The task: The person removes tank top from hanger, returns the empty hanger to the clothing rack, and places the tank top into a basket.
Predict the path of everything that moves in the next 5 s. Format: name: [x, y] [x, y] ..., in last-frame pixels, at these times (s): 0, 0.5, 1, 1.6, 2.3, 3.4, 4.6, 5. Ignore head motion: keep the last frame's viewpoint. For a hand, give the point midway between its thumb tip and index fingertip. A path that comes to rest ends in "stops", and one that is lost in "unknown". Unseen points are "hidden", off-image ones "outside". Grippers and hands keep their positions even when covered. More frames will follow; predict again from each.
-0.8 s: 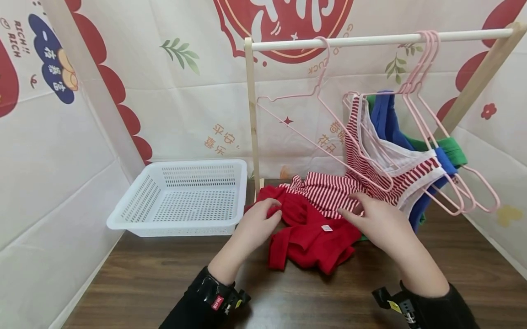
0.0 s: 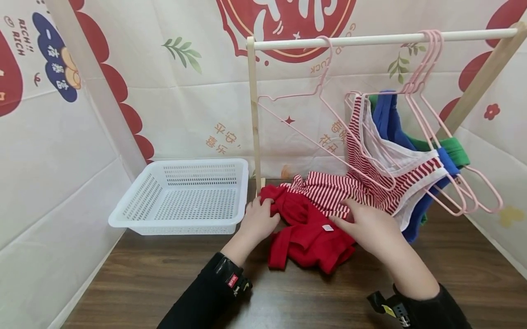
red top: [308, 230] [308, 231] [307, 231] [306, 231] [321, 238] [315, 235] [299, 201] [293, 190]
left hand: [283, 207] [278, 213] [274, 215] [292, 202] [327, 231] [317, 239] [289, 191] [277, 177]
right hand: [343, 210] [339, 217] [334, 220] [334, 223] [344, 217] [340, 221] stops

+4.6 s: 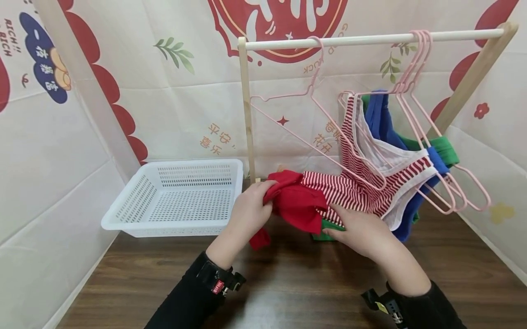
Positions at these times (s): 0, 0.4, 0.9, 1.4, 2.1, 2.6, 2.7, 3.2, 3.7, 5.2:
red top: [292, 201] [286, 190] [257, 186] [231, 187] [210, 185] [213, 194] [213, 195] [217, 198] [222, 193] [202, 199]
left hand: [283, 191] [270, 177] [243, 172] [217, 172] [199, 175] [202, 184] [203, 186] [213, 188] [229, 189] [264, 185]
right hand: [333, 217] [333, 218] [327, 221] [319, 224] [312, 231] [313, 232] [313, 232] [313, 232] [313, 232] [310, 201]

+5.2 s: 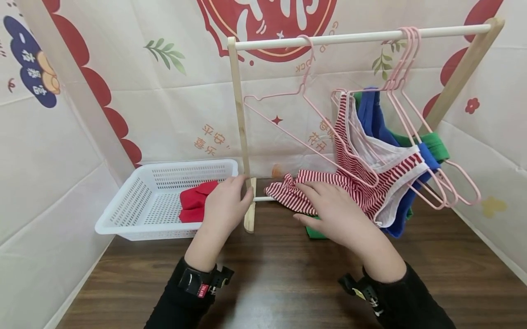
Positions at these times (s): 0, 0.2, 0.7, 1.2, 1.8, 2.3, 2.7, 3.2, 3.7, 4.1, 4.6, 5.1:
red and white striped tank top: [359, 183] [359, 183] [359, 183] [359, 183] [359, 183] [349, 184] [350, 184] [350, 184] [348, 180] [343, 177] [343, 177] [343, 181]
pink hanger: [390, 127] [390, 127] [390, 127] [390, 127] [390, 127] [390, 126] [389, 126] [387, 126] [379, 117] [369, 115] [362, 119] [358, 132]
right hand: [304, 200] [309, 194] [346, 171] [401, 157] [420, 152] [424, 154] [427, 162] [418, 162] [413, 158] [414, 157] [414, 161] [412, 173]

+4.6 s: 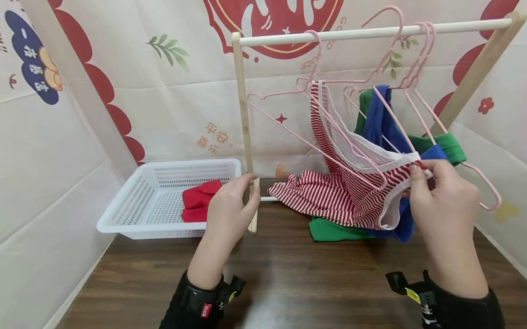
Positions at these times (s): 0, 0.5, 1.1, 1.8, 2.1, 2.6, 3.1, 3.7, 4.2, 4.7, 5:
red and white striped tank top: [352, 182] [351, 186] [346, 193] [339, 199] [337, 200] [336, 203] [334, 204] [328, 204] [322, 208] [319, 211] [314, 213]
pink hanger: [371, 119] [365, 133] [349, 151] [340, 167] [338, 171] [336, 175] [335, 178] [326, 183] [314, 188] [306, 190] [298, 191]
left hand: [265, 182] [261, 185] [256, 188] [247, 186] [244, 181] [245, 177] [249, 173] [266, 176] [266, 189] [262, 198] [255, 201]
right hand: [426, 164] [422, 176] [406, 184] [397, 196] [397, 202] [403, 208] [403, 211] [394, 216] [384, 217] [375, 213] [370, 206]

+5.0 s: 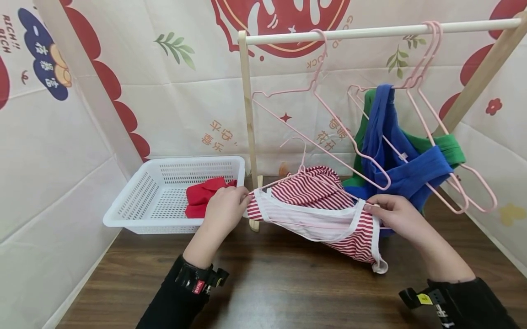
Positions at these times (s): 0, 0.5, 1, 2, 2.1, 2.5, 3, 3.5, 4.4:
red and white striped tank top: [317, 211] [313, 212] [313, 212] [308, 203] [308, 203] [305, 201] stops
pink hanger: [301, 190] [297, 189] [295, 189] [304, 182] [305, 182] [309, 181] [317, 183] [320, 183] [327, 180]
left hand: [259, 199] [253, 200] [251, 202] [255, 189] [256, 189] [258, 188] [264, 189] [273, 192] [269, 186]
right hand: [374, 206] [370, 200] [366, 200] [350, 185] [348, 183] [344, 179] [339, 179] [336, 180] [344, 175]

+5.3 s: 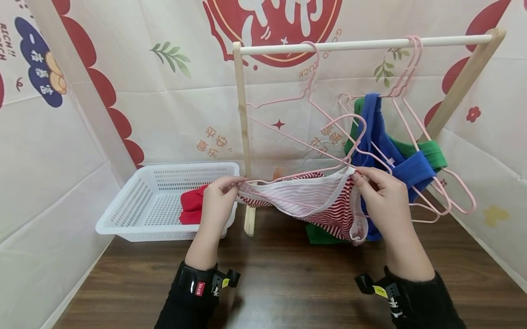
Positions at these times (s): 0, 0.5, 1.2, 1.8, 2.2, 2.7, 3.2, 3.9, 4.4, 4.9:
red and white striped tank top: [313, 199] [315, 198] [306, 202] [302, 204] [301, 205] [303, 206] [306, 206] [309, 209] stops
pink hanger: [342, 175] [340, 175] [331, 182] [320, 182] [310, 179] [294, 176] [278, 170] [265, 169] [256, 167] [251, 163]
left hand: [249, 181] [250, 178] [267, 184] [260, 192] [248, 187] [231, 181] [218, 177] [206, 176] [197, 175] [193, 175]
right hand: [362, 171] [364, 169] [350, 175] [342, 176] [338, 177] [340, 179] [347, 180] [351, 182] [358, 181] [360, 182]

